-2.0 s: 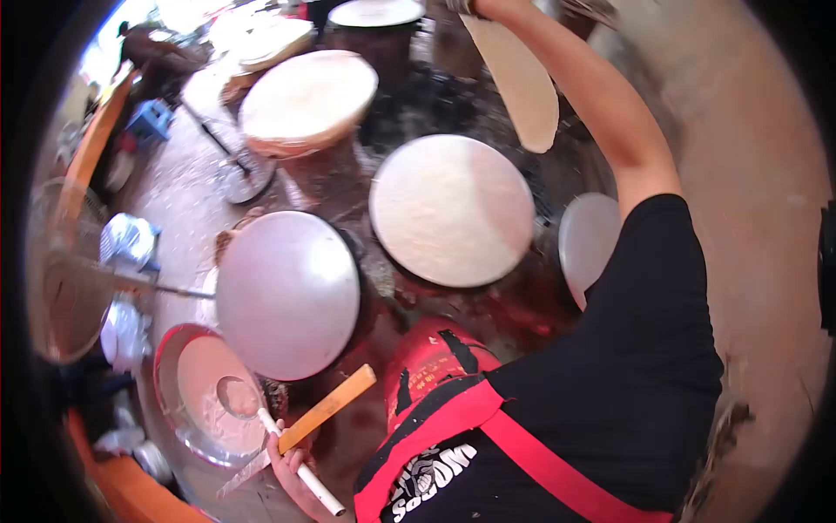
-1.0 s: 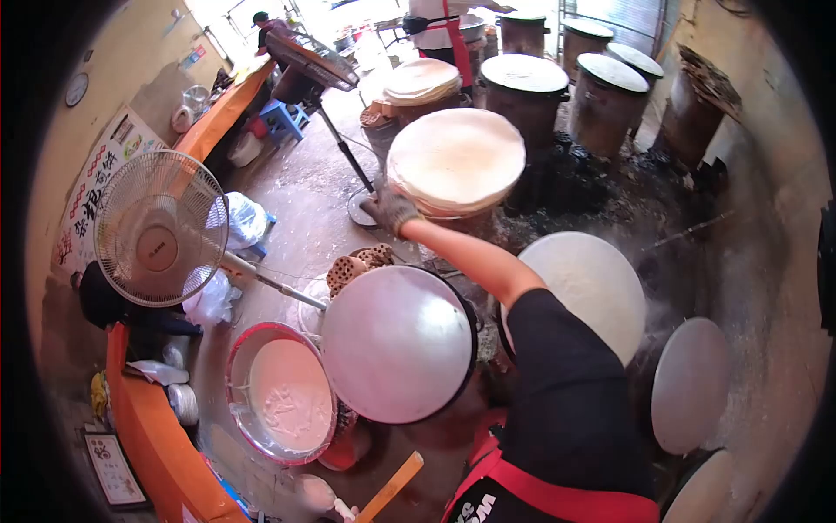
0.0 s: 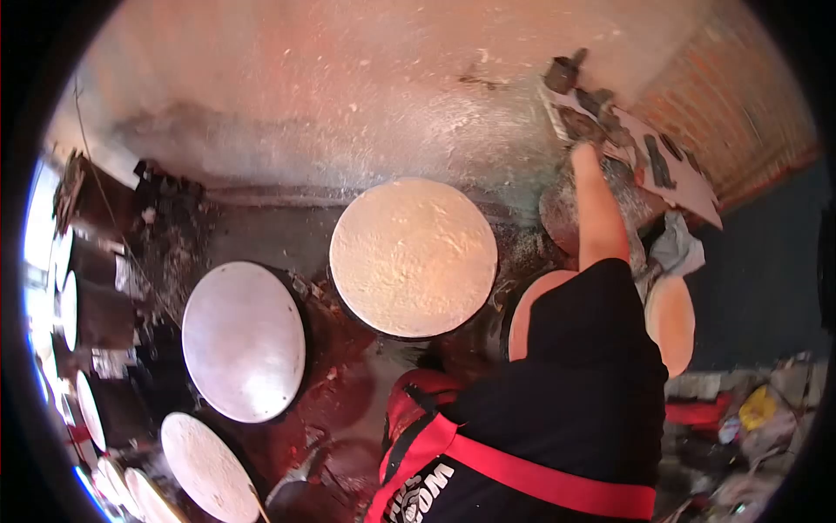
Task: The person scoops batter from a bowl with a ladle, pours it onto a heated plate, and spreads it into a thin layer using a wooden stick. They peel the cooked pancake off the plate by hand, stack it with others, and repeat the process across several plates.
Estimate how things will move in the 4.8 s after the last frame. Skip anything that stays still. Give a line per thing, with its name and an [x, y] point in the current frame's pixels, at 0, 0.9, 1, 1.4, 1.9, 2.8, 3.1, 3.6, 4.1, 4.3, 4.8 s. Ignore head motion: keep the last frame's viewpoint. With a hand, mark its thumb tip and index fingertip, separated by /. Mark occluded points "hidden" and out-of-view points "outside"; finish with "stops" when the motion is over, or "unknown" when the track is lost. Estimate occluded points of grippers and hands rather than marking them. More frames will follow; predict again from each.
long flat wooden stick: [260, 505] outside outside outside outside outside outside outside outside outside outside
dark wiping cloth: [577, 124] outside outside outside outside outside outside [187, 407] outside outside [551, 223]
left hand: [271, 515]/[275, 502] outside outside outside outside outside outside outside outside outside outside
right hand: [571, 127]/[581, 129] [249, 512]/[243, 512] outside/[238, 521] outside outside outside [284, 472]/[286, 474] [220, 324]/[214, 318] [253, 445]/[253, 458] [210, 410]/[205, 417] [551, 193]/[539, 194]

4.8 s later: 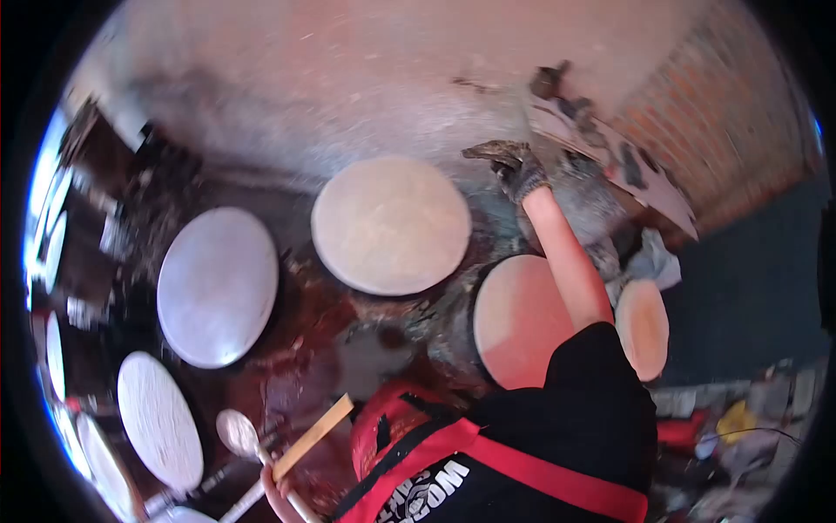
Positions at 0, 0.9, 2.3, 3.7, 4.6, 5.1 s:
metal ladle with white handle: [257, 452] outside hidden outside outside outside
long flat wooden stick: [285, 463] outside outside [218, 519] outside outside
left hand: [263, 468]/[271, 458] outside unknown
right hand: [505, 145]/[494, 144] outside outside [240, 519]/[226, 516] outside outside

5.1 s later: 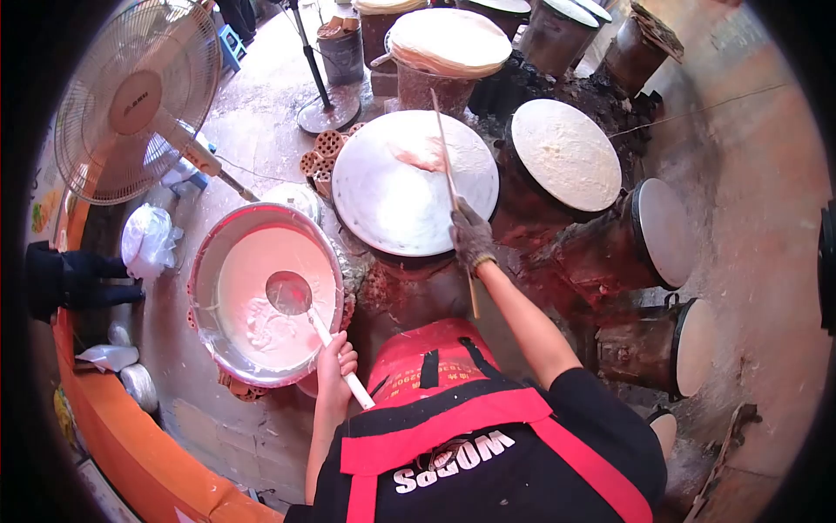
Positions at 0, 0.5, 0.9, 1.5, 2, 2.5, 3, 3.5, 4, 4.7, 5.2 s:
metal ladle with white handle: [310, 312] [332, 324] [359, 322] [403, 353] [384, 319] [316, 369] [298, 406] [326, 384] [385, 342] [418, 299] [422, 298]
long flat wooden stick: [456, 203] [483, 190] [477, 203] [481, 166] [500, 200] [426, 263] [409, 270] [443, 269] [488, 245] [480, 241] [500, 218]
left hand: [343, 334]/[338, 343] [371, 334]/[370, 337] [401, 326]/[397, 322] [447, 354]/[437, 348] [428, 341]/[420, 330] [353, 395]/[351, 382] [337, 430]/[333, 414] [366, 412]/[364, 398] [425, 372]/[422, 358] [441, 327]/[440, 334] [439, 328]/[436, 333]
right hand: [453, 213]/[457, 202] [486, 210]/[482, 197] [504, 209]/[493, 201] [484, 170]/[471, 160] [517, 209]/[507, 200] [436, 282]/[419, 273] [409, 282]/[413, 263] [447, 284]/[442, 271] [502, 265]/[492, 251] [482, 250]/[479, 238] [501, 227]/[498, 217]

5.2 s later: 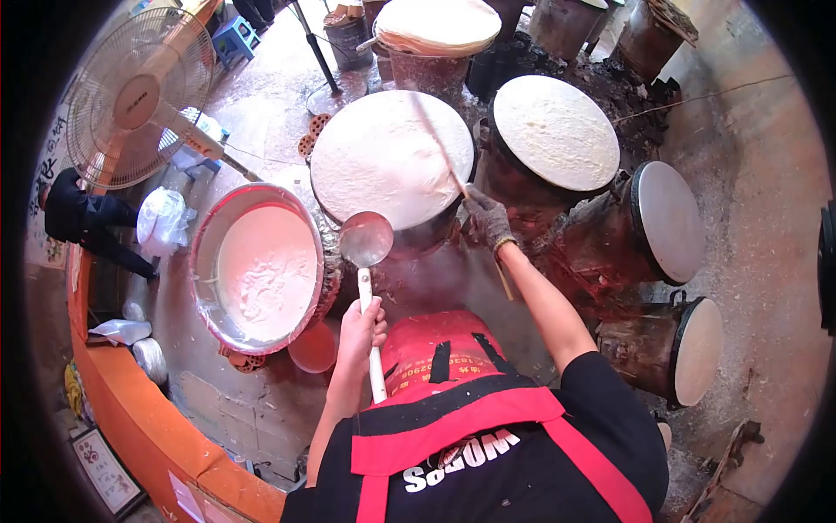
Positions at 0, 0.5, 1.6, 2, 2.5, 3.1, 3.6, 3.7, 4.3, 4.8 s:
metal ladle with white handle: [363, 269] [376, 218] [697, 231] [730, 246] [715, 200] [672, 203] [653, 209] [643, 217] [639, 282] [653, 299]
long flat wooden stick: [465, 194] [447, 244] [645, 328] [688, 293] [698, 252] [695, 247] [694, 250] [698, 262] [707, 288] [710, 269]
left hand: [378, 301]/[376, 306] [391, 237]/[390, 242] [687, 224]/[685, 235] [726, 245]/[725, 244] [702, 210]/[704, 202] [666, 220]/[665, 223] [655, 233]/[654, 235] [646, 239]/[645, 241] [647, 296]/[644, 296] [660, 318]/[651, 311]
right hand: [464, 203]/[464, 193] [454, 263]/[452, 250] [641, 340]/[625, 336] [681, 298]/[679, 293] [695, 252]/[696, 251] [692, 253]/[691, 248] [693, 264]/[693, 257] [697, 286]/[698, 276] [708, 299]/[705, 287] [711, 271]/[709, 262]

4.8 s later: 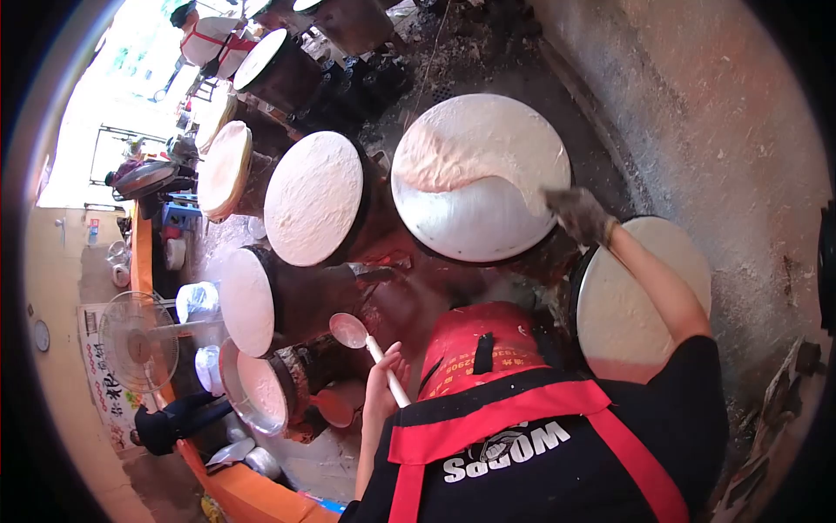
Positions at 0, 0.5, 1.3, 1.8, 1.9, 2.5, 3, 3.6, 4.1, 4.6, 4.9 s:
metal ladle with white handle: [368, 341] [364, 307] [286, 330] [299, 332] [303, 333] [352, 322] [378, 320] [374, 306] [402, 250] [394, 270] [378, 306]
long flat wooden stick: [551, 203] [556, 241] [376, 199] [421, 279] [386, 260] [439, 297] [509, 229] [509, 271] [511, 306] [534, 287] [481, 304]
left hand: [397, 355]/[397, 344] [386, 334]/[390, 323] [300, 361]/[305, 349] [309, 365]/[316, 354] [312, 367]/[319, 355] [361, 363]/[368, 347] [390, 359]/[392, 344] [374, 337]/[376, 334] [404, 276]/[401, 282] [385, 285]/[395, 295] [381, 316]/[374, 321]
right hand: [555, 205]/[545, 193] [549, 269]/[548, 253] [373, 204]/[383, 197] [419, 279]/[417, 275] [394, 262]/[387, 274] [444, 309]/[446, 296] [502, 248]/[510, 230] [500, 281]/[511, 267] [507, 325]/[516, 307] [518, 308]/[522, 290] [493, 326]/[500, 308]

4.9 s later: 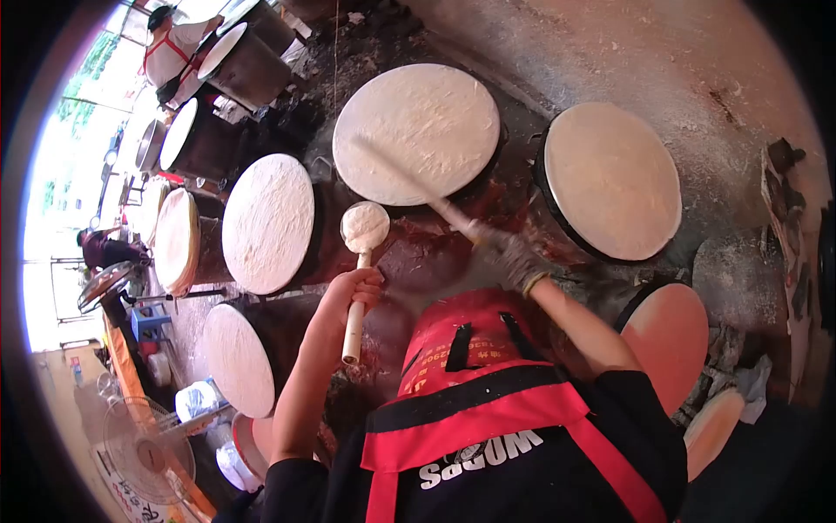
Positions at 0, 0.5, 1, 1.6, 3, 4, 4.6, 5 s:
metal ladle with white handle: [364, 255] [392, 238] [402, 246] [381, 325] [628, 490] [638, 507] outside outside
long flat wooden stick: [464, 225] [487, 196] [482, 242] [518, 331] hidden outside outside outside
thin round pancake with browned center: [573, 495] [573, 495] [573, 495] [573, 495] outside [696, 452] stops
left hand: [372, 266]/[366, 273] [394, 240]/[396, 244] [402, 251]/[402, 256] [380, 342]/[382, 343] [614, 494]/[609, 493] [617, 515]/[619, 507] outside outside
right hand: [485, 240]/[483, 221] [498, 227]/[497, 206] [507, 265]/[502, 246] [505, 388]/[523, 374] outside outside outside outside

